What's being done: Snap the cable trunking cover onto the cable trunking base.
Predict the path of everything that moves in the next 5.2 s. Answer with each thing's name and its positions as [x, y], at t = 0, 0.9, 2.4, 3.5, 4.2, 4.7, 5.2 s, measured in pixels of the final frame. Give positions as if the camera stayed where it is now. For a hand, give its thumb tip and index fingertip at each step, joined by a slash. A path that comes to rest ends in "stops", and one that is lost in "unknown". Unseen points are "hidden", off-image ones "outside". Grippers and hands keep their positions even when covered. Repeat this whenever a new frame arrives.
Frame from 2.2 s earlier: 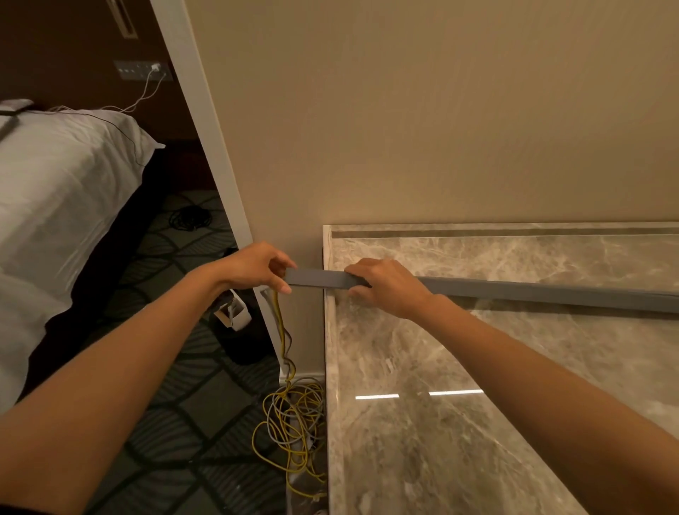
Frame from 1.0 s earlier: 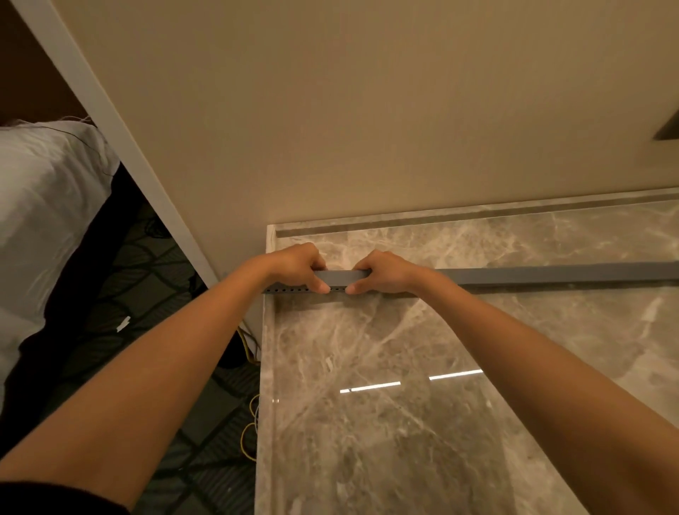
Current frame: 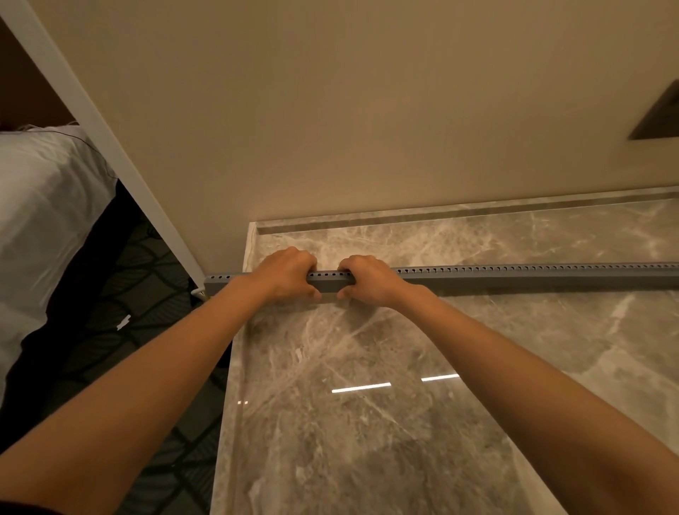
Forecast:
long grey slotted cable trunking with cover: [520, 278] [532, 276] [527, 269] [547, 273] [547, 274] [543, 274] [540, 274]
left hand: [321, 293]/[312, 276] [352, 287]/[349, 275] [399, 284]/[389, 272] [467, 280]/[452, 267] [496, 280]/[478, 275] [503, 278]/[491, 272] [534, 274]/[523, 271]
right hand: [336, 292]/[340, 278] [378, 289]/[381, 272] [434, 284]/[436, 271] [476, 281]/[473, 265] [516, 284]/[516, 271] [518, 279]/[521, 272] [551, 278]/[552, 270]

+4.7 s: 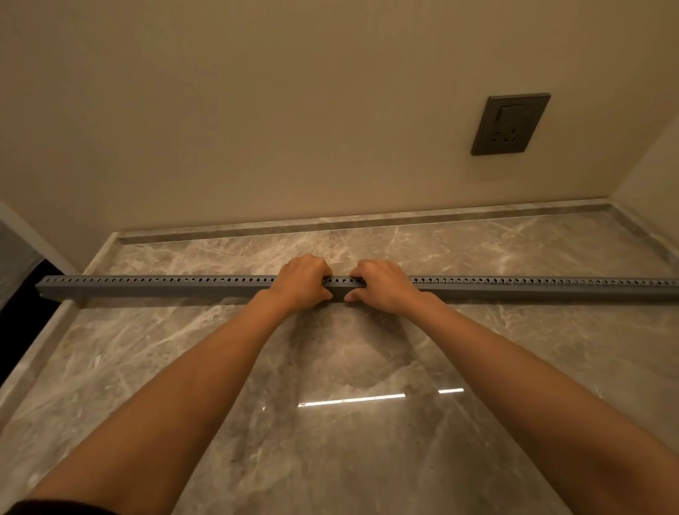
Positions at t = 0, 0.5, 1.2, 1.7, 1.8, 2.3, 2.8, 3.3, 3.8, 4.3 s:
long grey slotted cable trunking with cover: [371, 287] [371, 286] [369, 280] [360, 276] [361, 275] [358, 273] [358, 275] [350, 273] [341, 273] [361, 274]
left hand: [328, 290]/[322, 284] [362, 287]/[357, 284] [314, 298]/[322, 284] [324, 275]/[328, 265] [326, 272]/[330, 262] [325, 273]/[328, 263] [405, 272]/[404, 261] [402, 271]/[404, 261] [443, 271]/[448, 258] [444, 276]/[447, 264]
right hand: [342, 291]/[355, 284] [375, 291]/[387, 283] [370, 265]/[386, 280] [377, 300]/[378, 284] [373, 287]/[377, 276] [390, 279]/[393, 265] [421, 280]/[418, 268] [465, 284]/[468, 267] [467, 283]/[469, 267] [463, 280]/[462, 266]

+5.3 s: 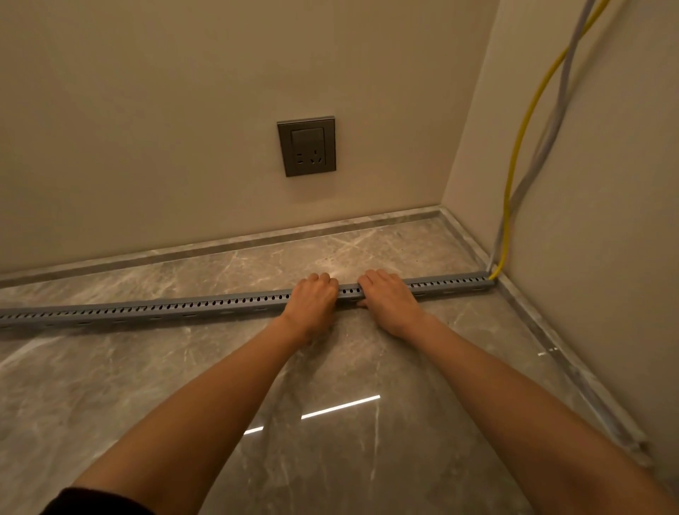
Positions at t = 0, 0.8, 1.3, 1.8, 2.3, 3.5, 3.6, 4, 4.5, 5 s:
long grey slotted cable trunking with cover: [193, 308] [208, 307] [211, 308] [223, 306] [215, 304] [206, 306] [204, 302] [208, 291] [213, 272] [218, 255]
left hand: [330, 292]/[331, 282] [373, 290]/[373, 277] [376, 293]/[374, 280] [414, 286]/[415, 276] [388, 290]/[378, 279] [359, 293]/[349, 280] [345, 288]/[335, 276] [323, 276]/[320, 262] [312, 262]/[316, 234] [307, 247]/[314, 218]
right hand: [356, 296]/[358, 281] [399, 294]/[401, 280] [411, 298]/[408, 279] [455, 297]/[454, 280] [461, 287]/[457, 273] [431, 278]/[424, 269] [433, 271]/[427, 267] [426, 257]/[420, 252] [414, 235]/[408, 227] [413, 230]/[404, 212]

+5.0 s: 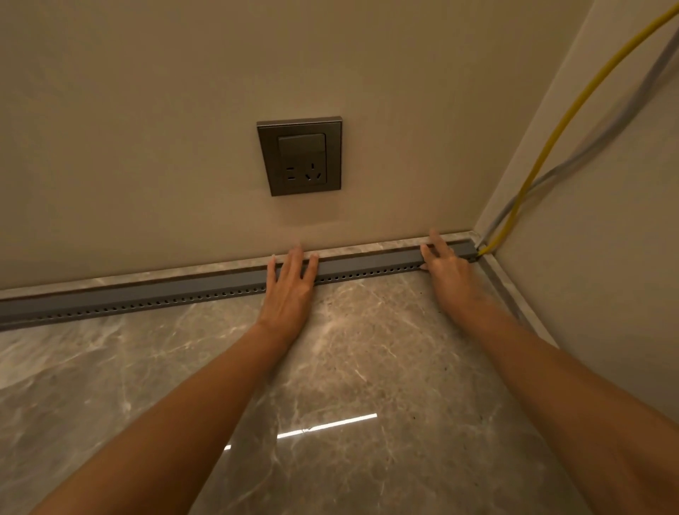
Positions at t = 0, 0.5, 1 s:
long grey slotted cable trunking with cover: [180, 292] [182, 285] [163, 291]
left hand: [299, 281]/[310, 244] [298, 284]/[304, 254] [305, 286]/[303, 258]
right hand: [437, 266]/[426, 239] [428, 262]/[426, 242] [413, 283]/[424, 259]

